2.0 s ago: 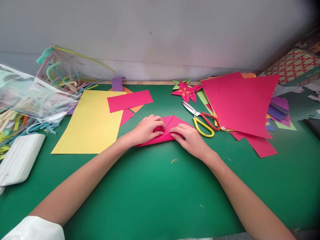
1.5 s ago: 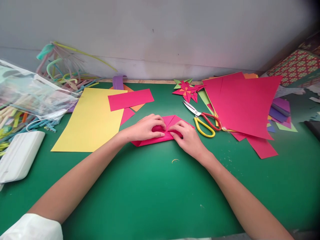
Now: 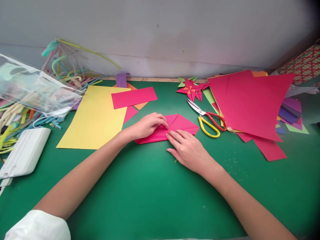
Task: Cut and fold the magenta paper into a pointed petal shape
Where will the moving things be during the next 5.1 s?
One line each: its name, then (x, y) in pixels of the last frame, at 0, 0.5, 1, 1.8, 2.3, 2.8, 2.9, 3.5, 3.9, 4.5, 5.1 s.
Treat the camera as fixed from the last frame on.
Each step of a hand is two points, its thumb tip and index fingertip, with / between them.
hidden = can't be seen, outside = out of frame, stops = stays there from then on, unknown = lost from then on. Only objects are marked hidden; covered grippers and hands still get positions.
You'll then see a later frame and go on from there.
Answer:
left hand: (161, 123)/(168, 130) (162, 135)/(166, 132) (159, 140)/(167, 132) (161, 152)/(163, 137) (160, 151)/(162, 135) (160, 152)/(161, 136) (160, 152)/(162, 136) (159, 152)/(162, 136) (160, 152)/(165, 135) (162, 154)/(165, 138) (162, 155)/(166, 138)
right hand: (169, 149)/(165, 137) (166, 152)/(165, 135) (161, 155)/(165, 136) (162, 155)/(166, 136) (162, 155)/(165, 135) (161, 155)/(166, 136) (161, 155)/(165, 135) (162, 156)/(166, 136) (162, 156)/(166, 136) (166, 156)/(169, 137) (166, 156)/(169, 137)

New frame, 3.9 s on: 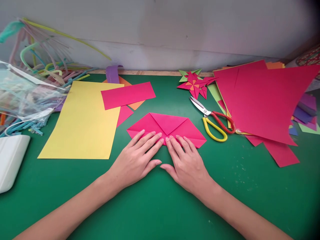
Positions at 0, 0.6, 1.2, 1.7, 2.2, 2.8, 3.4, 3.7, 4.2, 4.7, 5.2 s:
left hand: (160, 161)/(165, 141) (162, 162)/(165, 143) (162, 163)/(166, 143) (162, 162)/(166, 143) (161, 159)/(165, 143) (163, 164)/(167, 144) (168, 165)/(169, 144) stops
right hand: (161, 164)/(166, 141) (167, 164)/(169, 142) (166, 164)/(169, 142) (164, 165)/(169, 142) (165, 164)/(168, 142) (175, 161)/(170, 145) (175, 163)/(170, 147) (179, 168)/(171, 151) (182, 163)/(174, 148) (194, 174)/(188, 153) (207, 157)/(203, 151)

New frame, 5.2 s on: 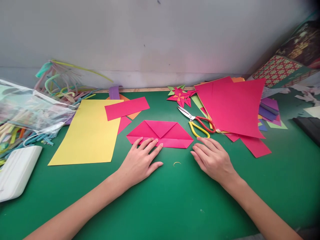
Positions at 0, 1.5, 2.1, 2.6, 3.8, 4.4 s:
left hand: (162, 162)/(163, 145) (135, 165)/(138, 149) (153, 160)/(159, 146) (149, 163)/(154, 148) (140, 158)/(148, 150) (157, 163)/(162, 147)

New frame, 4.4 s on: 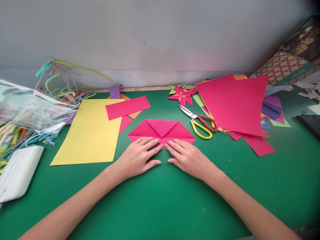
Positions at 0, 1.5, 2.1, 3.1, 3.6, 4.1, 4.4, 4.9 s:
left hand: (159, 162)/(163, 146) (159, 161)/(164, 146) (132, 159)/(135, 147) (153, 160)/(158, 148) (149, 157)/(153, 147) (145, 158)/(151, 147) (138, 158)/(144, 147) (125, 150)/(129, 147)
right hand: (170, 159)/(165, 146) (173, 166)/(167, 146) (174, 165)/(166, 146) (173, 163)/(166, 146) stops

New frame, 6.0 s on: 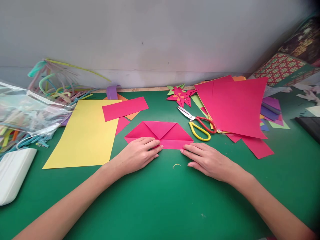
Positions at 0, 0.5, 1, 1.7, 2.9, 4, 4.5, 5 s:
folded magenta paper: (159, 135) (159, 135) (159, 136) (157, 144) (159, 145) (161, 144) (161, 142) (160, 146)
left hand: (157, 155)/(163, 149) (157, 155)/(163, 149) (157, 155)/(161, 150) (156, 151)/(160, 139) (154, 144)/(159, 139) (155, 145)/(160, 143) (160, 146)/(162, 146) (158, 144)/(160, 145)
right hand: (189, 163)/(181, 152) (198, 158)/(191, 153) (166, 157)/(164, 148) (160, 157)/(159, 147) (166, 163)/(160, 157) (172, 156)/(164, 154) (168, 144)/(163, 143) (167, 160)/(160, 153)

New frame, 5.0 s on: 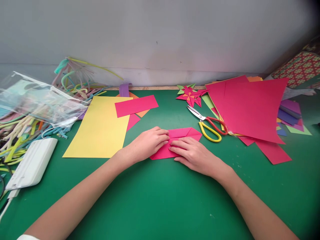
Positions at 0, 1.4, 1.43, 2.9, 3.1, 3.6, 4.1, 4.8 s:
left hand: (168, 142)/(169, 143) (172, 145)/(168, 142) (172, 145)/(168, 142) (169, 160)/(173, 154) (164, 167)/(171, 157) (162, 172)/(170, 157) (145, 172)/(154, 160) (167, 137)/(171, 137)
right hand: (176, 158)/(170, 151) (175, 181)/(171, 157) (176, 181)/(172, 157) (182, 167)/(173, 152) (183, 170)/(173, 154) (182, 169)/(173, 155) (182, 168)/(173, 155) (182, 166)/(172, 155)

